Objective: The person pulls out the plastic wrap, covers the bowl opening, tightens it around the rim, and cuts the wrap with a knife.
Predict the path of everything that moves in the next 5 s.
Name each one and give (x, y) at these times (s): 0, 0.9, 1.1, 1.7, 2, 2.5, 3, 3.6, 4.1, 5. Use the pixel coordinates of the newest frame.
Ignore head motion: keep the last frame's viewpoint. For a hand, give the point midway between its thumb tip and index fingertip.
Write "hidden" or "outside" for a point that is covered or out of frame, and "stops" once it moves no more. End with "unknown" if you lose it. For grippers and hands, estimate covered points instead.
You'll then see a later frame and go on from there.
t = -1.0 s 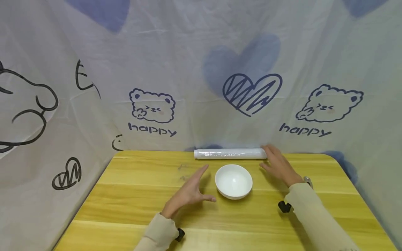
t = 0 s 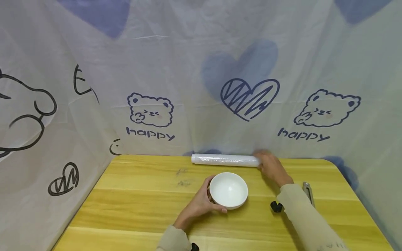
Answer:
roll of plastic wrap: (229, 160) (224, 172) stops
left hand: (219, 187) (209, 186) (200, 173) (202, 170) (201, 169) (200, 168) (199, 163) (197, 156) (197, 150) (193, 137)
right hand: (252, 158) (249, 169) (247, 169) (245, 172) (245, 172) (245, 169) (247, 164) (247, 158) (249, 152) unknown

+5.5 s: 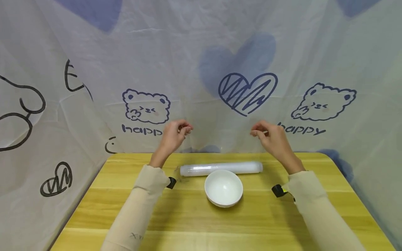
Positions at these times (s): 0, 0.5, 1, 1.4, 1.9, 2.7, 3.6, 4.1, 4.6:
left hand: (190, 128) (190, 122) (188, 125) (186, 140) (183, 170) (183, 201) unknown
right hand: (249, 131) (252, 125) (253, 128) (255, 144) (257, 175) (257, 208) (251, 227) (247, 221) (245, 202)

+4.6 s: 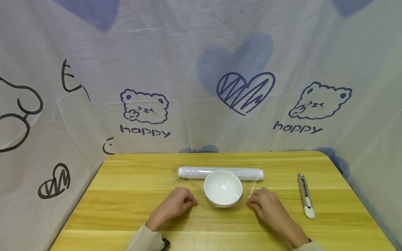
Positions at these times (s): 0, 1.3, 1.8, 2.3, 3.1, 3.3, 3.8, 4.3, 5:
white bowl: (223, 188) (223, 188) (223, 187) (223, 187) (223, 186) (222, 185) (221, 182) (216, 180) (213, 178)
roll of plastic wrap: (220, 172) (220, 172) (220, 172) (220, 172) (221, 170) (221, 170) (231, 172) (236, 181) (235, 184)
left hand: (194, 199) (202, 184) (206, 184) (204, 184) (208, 191) (203, 188) (201, 180) (198, 170) (198, 165)
right hand: (244, 200) (239, 184) (235, 185) (238, 184) (229, 162) (231, 164) (239, 170) (238, 180) (235, 180)

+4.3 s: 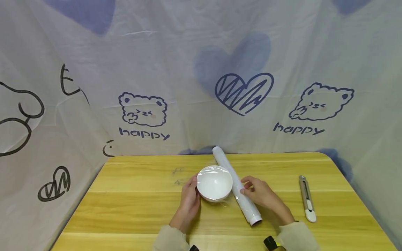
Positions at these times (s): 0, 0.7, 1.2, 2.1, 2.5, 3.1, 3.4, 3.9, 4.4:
white bowl: (215, 183) (212, 180) (211, 180) (211, 180) (210, 181) (209, 181) (207, 181) (205, 181) (203, 180)
roll of plastic wrap: (236, 183) (234, 187) (233, 187) (239, 183) (243, 182) (243, 181) (246, 183) stops
left hand: (197, 173) (197, 168) (201, 178) (204, 180) (203, 181) (202, 181) (200, 181) (198, 180) (196, 181)
right hand: (238, 183) (235, 183) (232, 180) (236, 176) (236, 174) (241, 170) (241, 171) (241, 172) (244, 174)

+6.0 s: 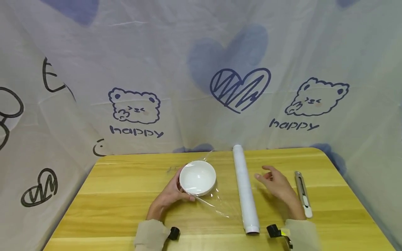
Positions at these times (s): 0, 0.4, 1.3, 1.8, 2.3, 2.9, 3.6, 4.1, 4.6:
utility knife: (303, 194) (303, 194) (297, 181) (286, 181) (285, 180) (285, 178) (272, 168) (237, 161) (241, 158)
left hand: (190, 179) (190, 178) (190, 179) (191, 179) (191, 179) (191, 178) (185, 159) (219, 150) (225, 143)
right hand: (257, 168) (295, 180) (289, 176) (279, 176) (278, 178) (281, 179) (264, 166) (235, 158) (239, 155)

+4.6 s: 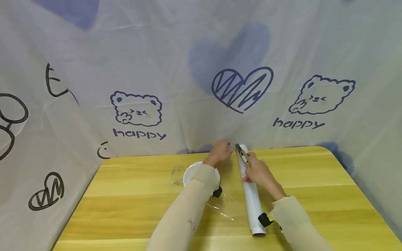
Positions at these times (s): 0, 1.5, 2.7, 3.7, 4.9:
utility knife: (245, 158) (240, 155) (240, 158) (240, 167) (241, 181)
left hand: (228, 144) (230, 152) stops
right hand: (243, 156) (239, 155) (238, 162) (240, 170) (241, 180)

